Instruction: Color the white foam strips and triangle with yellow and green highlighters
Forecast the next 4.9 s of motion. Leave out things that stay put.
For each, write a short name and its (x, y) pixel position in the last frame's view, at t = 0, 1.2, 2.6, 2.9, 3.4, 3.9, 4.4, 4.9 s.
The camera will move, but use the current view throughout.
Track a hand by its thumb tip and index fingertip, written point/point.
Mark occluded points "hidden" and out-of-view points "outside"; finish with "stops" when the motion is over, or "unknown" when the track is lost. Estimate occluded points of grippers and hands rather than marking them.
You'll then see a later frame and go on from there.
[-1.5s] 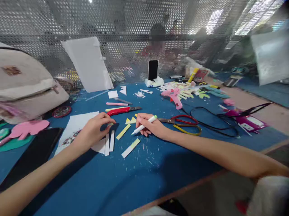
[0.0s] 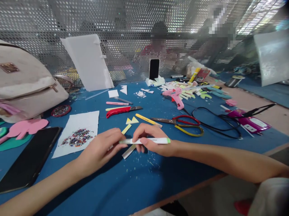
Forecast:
white-barreled green highlighter: (147, 141) (131, 124) (120, 117) (116, 119) stops
yellow highlighter: (148, 120) (148, 120) (140, 109) (141, 109) (138, 114) stops
left hand: (125, 143)/(124, 146) (115, 125)/(117, 125) (110, 127)/(116, 123) (113, 133)/(120, 130) (116, 140)/(122, 137) (114, 144)/(121, 143) (113, 149)/(120, 147) (113, 149)/(120, 148)
right hand: (139, 140)/(134, 143) (137, 128)/(134, 116) (140, 113)/(139, 118) (140, 114)/(142, 121) (137, 118)/(142, 122) (139, 118)/(141, 122) (137, 118)/(139, 121) (138, 118)/(141, 122)

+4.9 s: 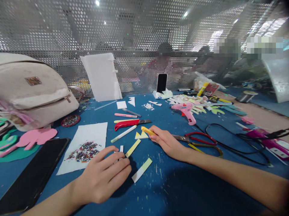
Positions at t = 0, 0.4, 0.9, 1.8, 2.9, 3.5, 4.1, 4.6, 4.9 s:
yellow highlighter: (149, 132) (148, 131) (164, 131) (161, 152) (159, 158) stops
left hand: (123, 171)/(131, 169) (125, 172)/(132, 170) outside/(141, 206) (133, 197)/(141, 189) (134, 197)/(140, 182) (133, 195)/(141, 182) (129, 193)/(141, 183) (129, 192)/(141, 182) (127, 191)/(141, 182)
right hand: (150, 135)/(152, 139) (149, 135)/(150, 139) (156, 136)/(157, 136) (150, 149)/(149, 157) (147, 162)/(151, 162) (146, 160)/(152, 163) (146, 159)/(153, 163) stops

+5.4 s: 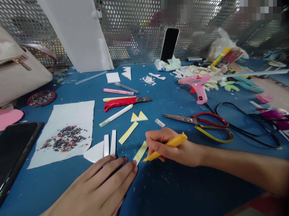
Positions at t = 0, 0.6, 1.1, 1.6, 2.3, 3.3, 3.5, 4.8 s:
yellow highlighter: (166, 148) (165, 148) (166, 148) (168, 135) (170, 145) (166, 153) (171, 139) (165, 116)
white foam strip with green and yellow coloring: (141, 153) (141, 153) (141, 153) (139, 159) (143, 159) (139, 151) stops
left hand: (121, 187)/(137, 172) (122, 188)/(138, 173) (120, 188)/(138, 173) (126, 196)/(139, 179) (118, 186)/(134, 171) (124, 189)/(136, 172) (123, 188)/(136, 172) (118, 183)/(135, 170)
right hand: (145, 147)/(157, 154) (146, 145)/(156, 153) (147, 146)/(157, 155) (154, 128)/(146, 134) (153, 141)/(153, 146) (147, 160)/(156, 157) (155, 131)/(159, 143) (164, 108)/(163, 116)

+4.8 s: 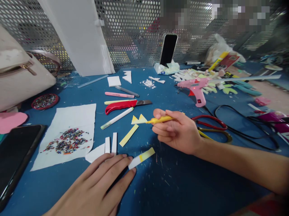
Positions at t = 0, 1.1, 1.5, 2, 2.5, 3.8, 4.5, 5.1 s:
yellow highlighter: (165, 119) (162, 148) (162, 150) (163, 148) (162, 146) (159, 147) (161, 149) (158, 149)
right hand: (164, 111)/(162, 119) (146, 151)/(153, 153) (146, 151)/(155, 155) (146, 147)/(154, 153) (147, 149)/(155, 153) (147, 145)/(152, 149) (147, 144)/(155, 152) (146, 150)/(153, 154)

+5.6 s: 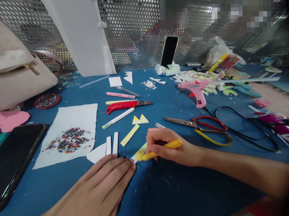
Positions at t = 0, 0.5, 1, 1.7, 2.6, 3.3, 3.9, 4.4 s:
white foam strip with green and yellow coloring: (140, 153) (140, 153) (134, 148) stops
right hand: (148, 149)/(155, 156) (147, 148)/(153, 154) (146, 150)/(148, 153) (146, 149)/(147, 151) (146, 151)/(146, 155) (147, 149)/(147, 154) stops

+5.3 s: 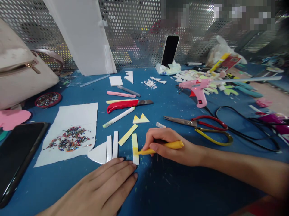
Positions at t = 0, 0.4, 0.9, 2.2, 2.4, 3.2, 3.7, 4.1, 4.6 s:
left hand: (122, 191)/(139, 178) (121, 189)/(138, 178) (122, 186)/(138, 177) (124, 187)/(138, 173) (124, 187)/(138, 175) (121, 186)/(137, 170) (124, 185)/(137, 170) (123, 186)/(137, 170) (128, 190)/(137, 171)

